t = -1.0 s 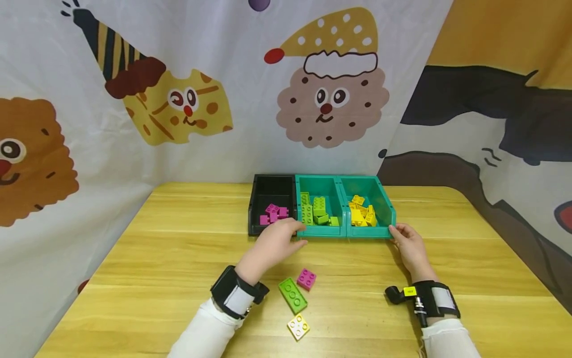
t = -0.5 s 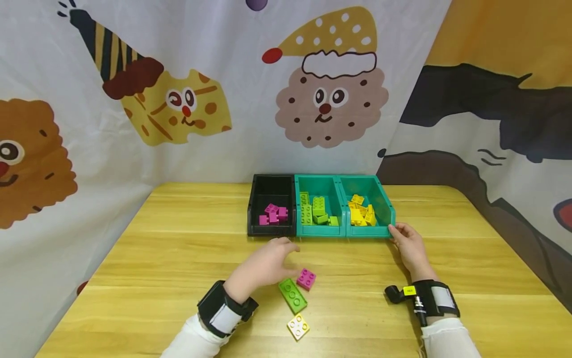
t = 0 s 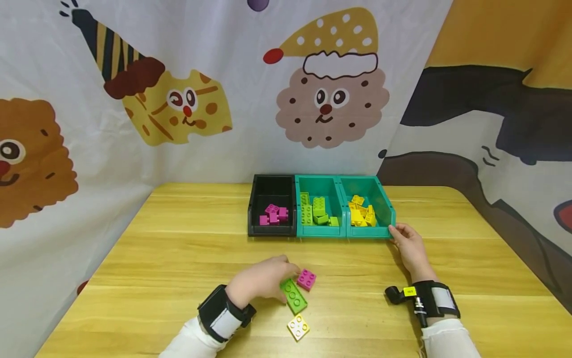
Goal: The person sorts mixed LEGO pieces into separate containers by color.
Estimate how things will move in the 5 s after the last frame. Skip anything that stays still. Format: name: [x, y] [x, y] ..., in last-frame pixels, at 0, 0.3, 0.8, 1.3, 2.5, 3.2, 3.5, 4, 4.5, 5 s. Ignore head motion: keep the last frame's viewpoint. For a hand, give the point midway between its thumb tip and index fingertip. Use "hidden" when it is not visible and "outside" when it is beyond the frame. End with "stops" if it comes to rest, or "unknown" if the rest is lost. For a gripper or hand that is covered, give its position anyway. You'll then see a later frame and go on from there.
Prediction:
long lime green LEGO brick: [294, 295] [294, 295] [294, 294] [290, 277] [306, 206] [308, 201] [310, 195] [309, 198] stops
left hand: [296, 291] [294, 293] [289, 295] [285, 279] [304, 209] [308, 203] [311, 204] [314, 202] [316, 206] [318, 222]

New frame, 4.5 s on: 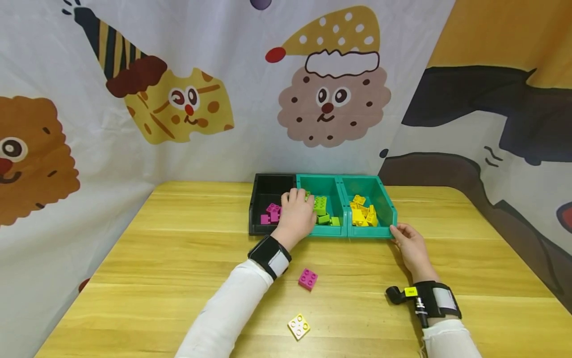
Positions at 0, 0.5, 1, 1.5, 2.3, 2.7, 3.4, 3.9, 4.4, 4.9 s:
square magenta LEGO brick: [307, 279] [307, 279] [307, 279] [307, 279] [313, 278] [313, 272] [286, 229] [276, 214] [277, 210] [278, 206]
left hand: [317, 206] [320, 221] [323, 255] [323, 284] [312, 281] [311, 274] [290, 231] [279, 213] [277, 205] [279, 204]

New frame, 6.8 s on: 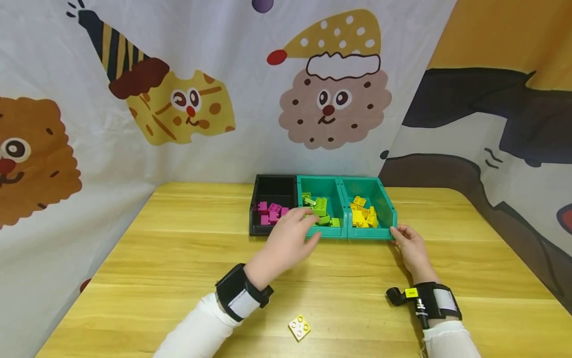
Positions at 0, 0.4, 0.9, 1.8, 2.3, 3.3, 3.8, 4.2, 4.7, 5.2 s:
square yellow LEGO piece: [299, 327] [299, 327] [299, 327] [318, 313] [329, 305] [361, 226] hidden hidden hidden [355, 204]
left hand: [324, 229] [327, 267] [319, 327] [318, 330] [333, 308] [361, 227] [358, 217] [362, 216] [363, 215] [361, 228]

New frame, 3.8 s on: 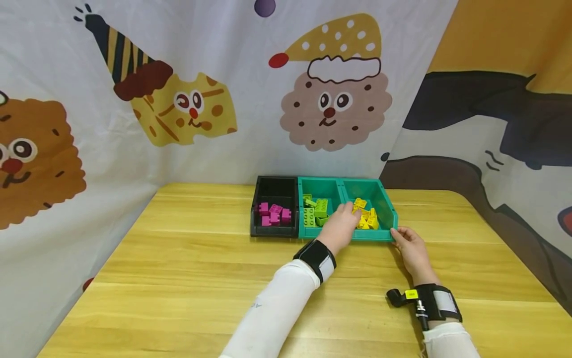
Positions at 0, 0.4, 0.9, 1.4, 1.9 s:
left hand: [358, 219] [363, 218] [363, 216] [362, 229] [359, 235]

